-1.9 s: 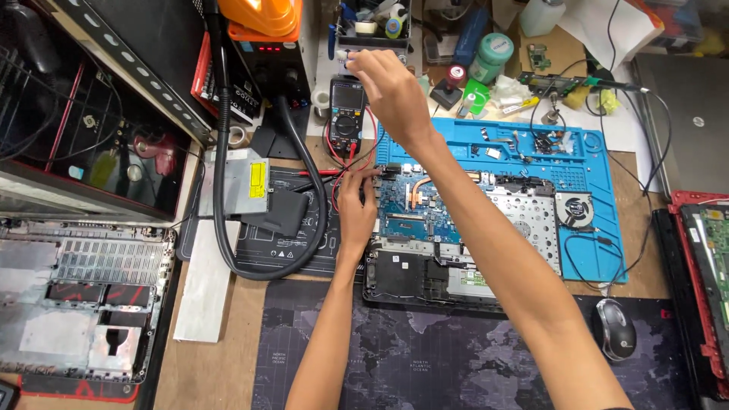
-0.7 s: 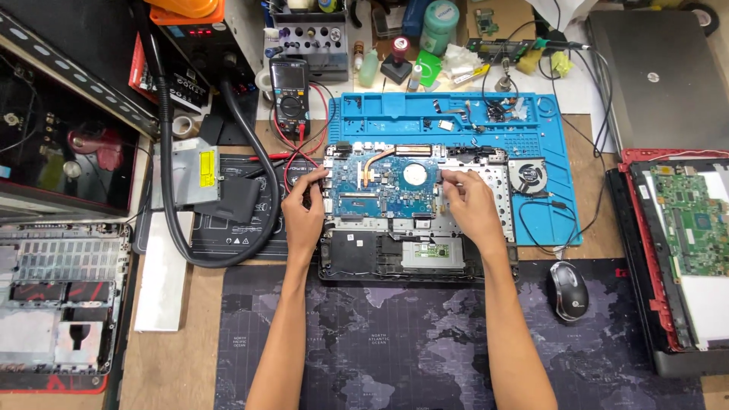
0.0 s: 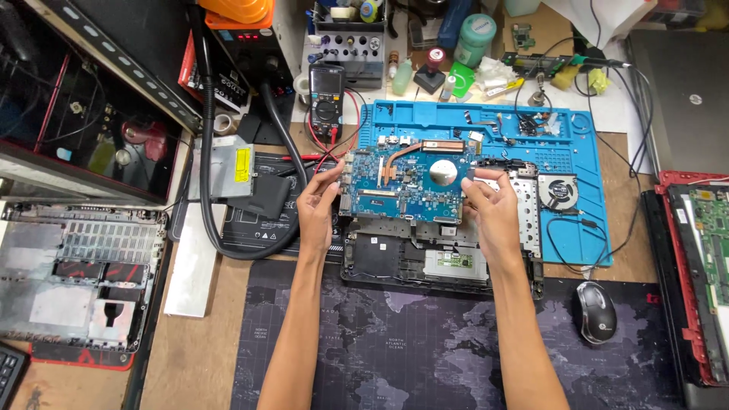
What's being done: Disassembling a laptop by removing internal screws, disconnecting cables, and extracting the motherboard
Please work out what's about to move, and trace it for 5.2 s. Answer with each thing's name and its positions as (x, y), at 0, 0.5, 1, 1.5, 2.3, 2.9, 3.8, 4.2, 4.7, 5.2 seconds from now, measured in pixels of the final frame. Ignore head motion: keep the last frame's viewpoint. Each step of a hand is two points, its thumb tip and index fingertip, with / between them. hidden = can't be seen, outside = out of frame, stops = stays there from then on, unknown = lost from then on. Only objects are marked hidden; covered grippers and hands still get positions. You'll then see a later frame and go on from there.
blue laptop motherboard: (407, 182) (390, 206) (397, 232) (393, 206) (177, 281) (56, 312) (109, 290) (132, 277) (228, 246) (227, 231)
black laptop chassis with metal plate: (440, 229) (440, 229) (440, 229) (447, 229) (317, 295) (170, 289) (34, 276) (48, 273) (49, 288) (49, 288)
left hand: (338, 183)/(341, 167) (335, 194)/(345, 204) (348, 218)/(349, 238) (336, 204)/(346, 205) (77, 316)/(101, 313) outside (4, 353)/(34, 346) (32, 335)/(64, 329) (137, 281)/(160, 288) (140, 269)/(166, 282)
right hand: (463, 181)/(475, 171) (458, 198)/(460, 178) (512, 246)/(532, 226) (535, 226)/(540, 222) (370, 279)/(370, 270) (213, 278)/(225, 267) (158, 275)/(153, 283) (188, 279)/(174, 275) (284, 202)/(273, 207) (273, 253)/(260, 260)

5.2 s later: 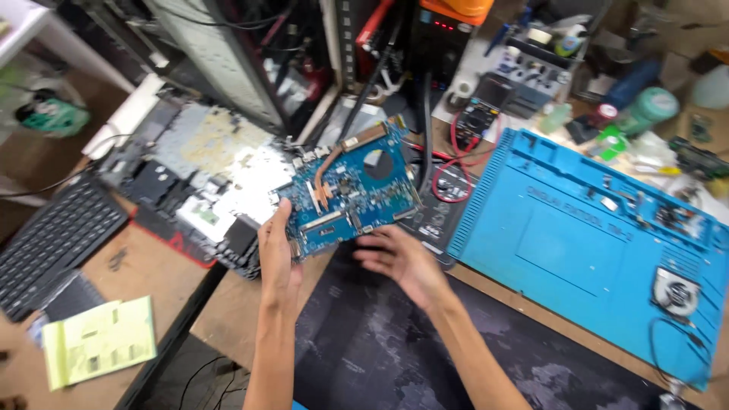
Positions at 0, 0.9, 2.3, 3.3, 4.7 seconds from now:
blue laptop motherboard: (350, 190) (237, 190) (198, 206) (368, 180) (365, 188)
black laptop chassis with metal plate: (211, 182) (211, 182) (224, 180) (538, 306) (539, 300)
left hand: (289, 192)/(297, 213) (168, 212)/(189, 216) (147, 256)/(164, 237) (344, 211)/(352, 203) (486, 191)/(497, 185)
right hand: (391, 229)/(373, 230) (293, 195)/(301, 168) (270, 186)/(312, 180) (610, 381)/(604, 368) (575, 395)/outside

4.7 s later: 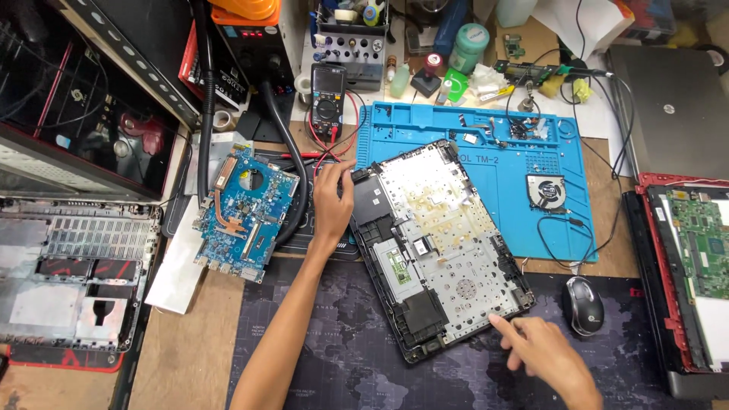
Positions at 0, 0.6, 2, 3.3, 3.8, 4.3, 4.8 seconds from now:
metal tweezers: hidden hidden (390, 140) (405, 175) (378, 178) (383, 180) (391, 178)
left hand: (348, 173)/(357, 163) (334, 164)/(344, 156) (335, 168)/(347, 157) (357, 175)/(361, 161) (335, 166)/(334, 153) (338, 166)/(330, 151) (348, 187)/(344, 164)
right hand: (492, 317)/(506, 354) (364, 85)/(362, 69) (385, 131)/(387, 112) (394, 178)/(394, 170) (367, 181)/(372, 174) (372, 180)/(376, 177) (384, 180)/(389, 176)

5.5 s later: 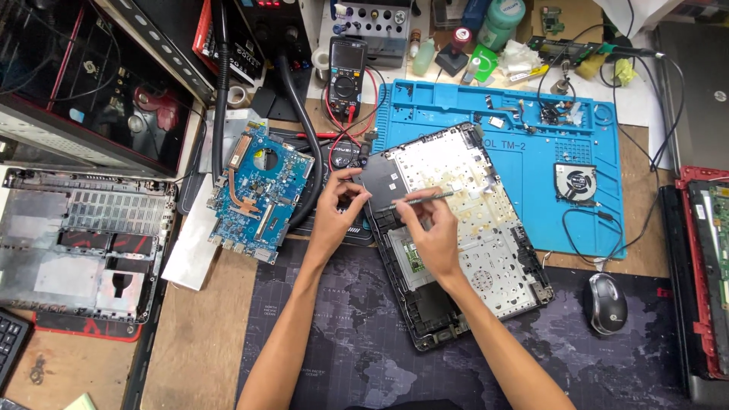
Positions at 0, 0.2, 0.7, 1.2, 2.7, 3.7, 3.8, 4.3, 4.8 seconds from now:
black laptop chassis with metal plate: (452, 236) (452, 236) (452, 236) (452, 236) (447, 237) (453, 214) stops
metal tweezers: (417, 200) (415, 216) (423, 218) (409, 229) (536, 247) (488, 240) (472, 235) (426, 230) (419, 236)
left hand: (368, 196)/(362, 172) (366, 195)/(360, 172) (368, 199)/(362, 178) (353, 232)/(360, 230) (394, 245)/(379, 214) (385, 183)/(391, 176) (383, 185)/(389, 181) (377, 187)/(388, 184) (379, 226)/(387, 216)
right hand: (397, 207)/(402, 201) (396, 221)/(401, 215) (407, 222)/(410, 217) (395, 234)/(398, 228) (526, 246)/(523, 246) (479, 245)/(472, 240) (459, 240)/(450, 235) (418, 234)/(416, 227) (414, 236)/(413, 230)

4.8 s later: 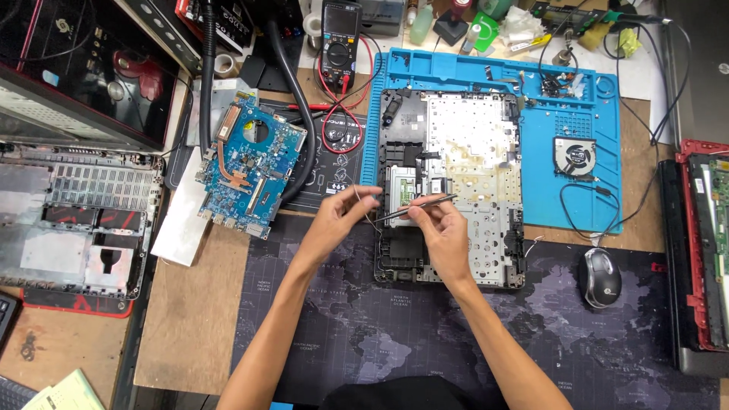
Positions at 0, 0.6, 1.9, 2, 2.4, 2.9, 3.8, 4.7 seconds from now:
metal tweezers: (416, 208) (428, 217) (428, 239) (431, 236) (437, 237) (459, 227) (471, 245) (517, 210)
small black laptop speaker: (391, 108) (391, 108) (391, 108) (391, 108) (391, 108) (391, 108) (391, 108) (459, 221)
left hand: (374, 198)/(383, 188) (380, 235)/(374, 238) (386, 250)/(392, 250) (385, 248)/(393, 250) (380, 254)/(394, 258) (411, 288)/(409, 273) (437, 268)/(431, 235) (438, 136)/(438, 120)
right hand: (410, 209)/(410, 203) (425, 219)/(424, 213) (426, 240)/(424, 235) (431, 235)/(430, 230) (439, 231)/(439, 228) (460, 223)/(458, 219) (441, 253)/(440, 239) (484, 223)/(487, 211)

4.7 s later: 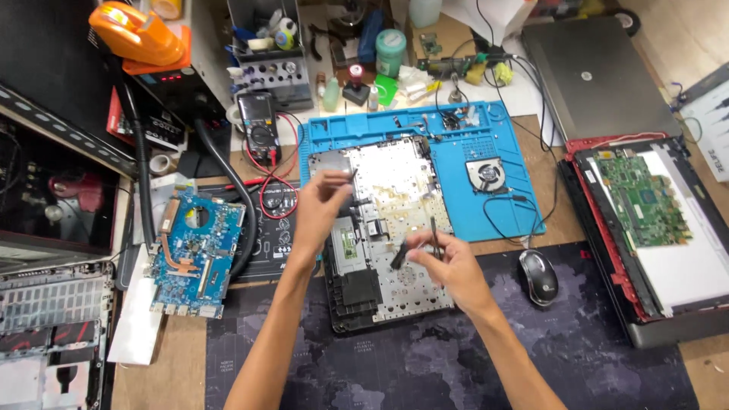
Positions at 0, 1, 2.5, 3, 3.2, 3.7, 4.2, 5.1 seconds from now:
metal tweezers: (435, 237) (510, 137) (432, 107) (426, 206) (423, 232) (379, 262) (382, 260) (370, 251)
small black laptop speaker: (400, 256) (485, 141) hidden hidden hidden hidden hidden hidden
left hand: (353, 188)/(350, 175) (315, 212)/(322, 209) (314, 214)/(321, 211) (339, 232)/(339, 228) (346, 247)/(350, 242) (345, 247)/(350, 244) (345, 246)/(348, 243) (337, 246)/(346, 242)
right hand: (410, 255)/(411, 243) (495, 135)/(496, 128) (412, 116)/(416, 109) (431, 221)/(415, 224) (426, 237)/(404, 233) (396, 271)/(389, 264) (389, 275)/(370, 272) (379, 266)/(373, 263)

